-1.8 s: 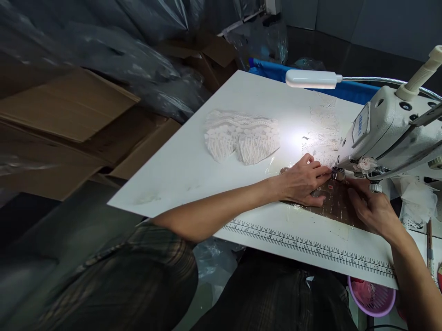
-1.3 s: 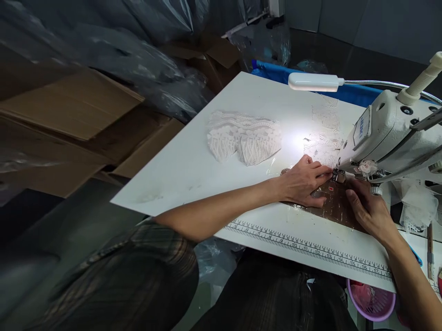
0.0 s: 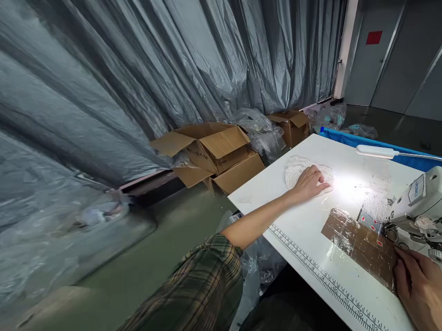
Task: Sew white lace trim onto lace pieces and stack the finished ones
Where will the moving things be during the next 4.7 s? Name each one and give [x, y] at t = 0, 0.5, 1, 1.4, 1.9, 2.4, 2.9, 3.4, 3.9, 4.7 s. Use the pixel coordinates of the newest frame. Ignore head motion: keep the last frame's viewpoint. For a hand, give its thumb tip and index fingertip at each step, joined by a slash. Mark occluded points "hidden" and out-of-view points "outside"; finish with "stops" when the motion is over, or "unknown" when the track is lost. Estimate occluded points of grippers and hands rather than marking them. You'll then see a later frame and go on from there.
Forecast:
white lace piece: [316, 178] [346, 203] [357, 288] [379, 250] [375, 248] [360, 246] [355, 243] stops
left hand: [328, 185]/[321, 183] [345, 197]/[338, 203] [376, 273]/[378, 247] [357, 221]/[363, 213] [376, 265]/[378, 226] [358, 229]/[361, 216] [360, 237]/[360, 219] [357, 236]/[357, 216] stops
right hand: [397, 262]/[390, 248] [382, 271]/[384, 242] [353, 314]/[358, 330] [396, 246]/[401, 251] [382, 239]/[381, 239] [384, 251]/[373, 235] [382, 255]/[368, 235] [384, 258]/[371, 237] [387, 256]/[372, 236] [382, 265]/[364, 248]

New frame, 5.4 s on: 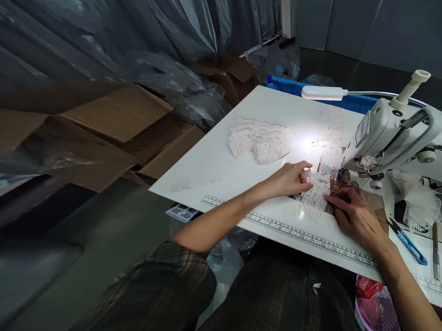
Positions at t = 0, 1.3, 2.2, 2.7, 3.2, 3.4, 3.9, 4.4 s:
white lace piece: [316, 194] [324, 191] [326, 192] [326, 193] [329, 189] [330, 186] [327, 177] [333, 180]
left hand: [312, 187]/[313, 169] [333, 191]/[334, 180] [332, 190]/[335, 180] [331, 192]/[332, 187] [334, 186]/[334, 179] [336, 184]/[335, 175] [329, 164]/[336, 156] [329, 195]/[325, 193]
right hand: [338, 206]/[324, 196] [341, 200]/[330, 190] [341, 199]/[331, 190] [341, 200]/[331, 190] [342, 195]/[335, 183] [341, 194]/[335, 182] [351, 196]/[344, 183] [352, 192]/[344, 189]

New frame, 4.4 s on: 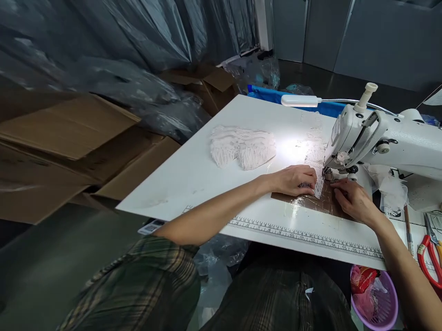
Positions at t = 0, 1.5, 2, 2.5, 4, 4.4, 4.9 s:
white lace piece: [317, 179] [317, 181] [318, 182] [317, 179] [313, 164] [313, 158] [315, 157]
left hand: [314, 194]/[311, 192] [316, 192]/[314, 193] [316, 193]/[313, 195] [314, 192]/[309, 198] [314, 199]/[314, 185] [315, 197]/[317, 180] [316, 197]/[319, 176]
right hand: [335, 189]/[328, 187] [339, 186]/[328, 184] [330, 193]/[321, 184] [328, 195]/[318, 187] [328, 192]/[319, 183] [328, 192]/[320, 181] [336, 178]/[333, 177]

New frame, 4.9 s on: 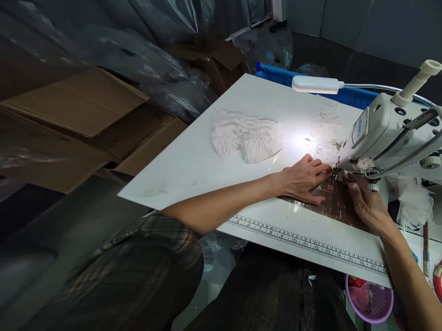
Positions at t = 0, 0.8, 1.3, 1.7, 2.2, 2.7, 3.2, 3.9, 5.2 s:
white lace piece: hidden hidden [262, 141] [327, 215] [330, 200] [332, 200] [335, 199] [309, 195] [310, 195]
left hand: [324, 199]/[329, 175] [321, 178]/[318, 157] [264, 138]/[262, 147] [324, 225]/[322, 222] [312, 194]/[322, 193] [311, 212]/[320, 200] [322, 204]/[327, 197] [312, 185]/[310, 165] [312, 183]/[308, 163]
right hand: [350, 182]/[345, 178] [340, 206]/[339, 193] [341, 208]/[338, 194] [320, 227]/[310, 208] [350, 193]/[346, 201] [349, 194]/[350, 185] [339, 189]/[341, 186] [331, 197]/[323, 185] [335, 203]/[324, 195]

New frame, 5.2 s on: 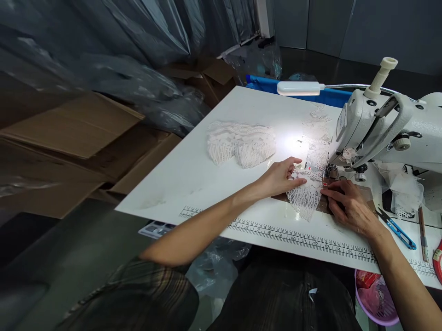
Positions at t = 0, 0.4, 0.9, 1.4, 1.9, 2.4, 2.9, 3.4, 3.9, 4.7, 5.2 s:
white lace piece: [306, 193] [306, 193] [305, 192] [309, 197] [314, 191] [315, 190] [316, 190] [315, 189] [316, 191] [319, 183] [319, 181]
left hand: [306, 182]/[302, 163] [305, 181]/[303, 163] [302, 180]/[301, 162] [318, 196]/[319, 190] [321, 191]/[324, 179] [320, 190]/[326, 179] [320, 190]/[325, 175] [319, 191]/[327, 177] [319, 193]/[321, 189] [321, 186]/[324, 175] [317, 184]/[318, 181]
right hand: [330, 198]/[319, 192] [331, 201]/[317, 194] [328, 202]/[314, 195] [327, 203]/[314, 193] [330, 196]/[320, 188] [329, 196]/[318, 187] [329, 195]/[320, 187] [329, 196]/[320, 187] [329, 196]/[319, 187] [328, 190]/[322, 179] [343, 191]/[335, 181]

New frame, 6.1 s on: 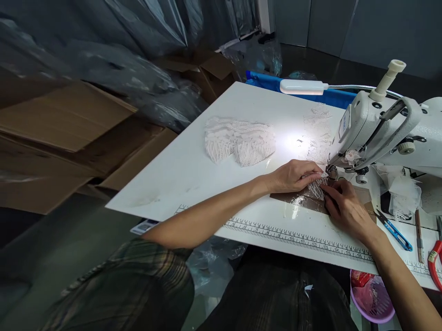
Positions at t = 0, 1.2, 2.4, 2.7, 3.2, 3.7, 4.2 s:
white lace piece: [317, 182] [322, 181] [320, 172] [319, 168] [318, 158] [318, 152] [319, 149]
left hand: [322, 177]/[322, 178] [321, 192]/[317, 194] [315, 200]/[316, 193] [315, 198]/[320, 188] [317, 195]/[320, 182] [318, 193]/[322, 178] [320, 179]/[326, 162]
right hand: [327, 198]/[317, 187] [335, 189]/[323, 179] [332, 189]/[323, 179] [334, 190]/[323, 178] [331, 190]/[322, 179] [347, 173]/[337, 181] [339, 206]/[331, 192]

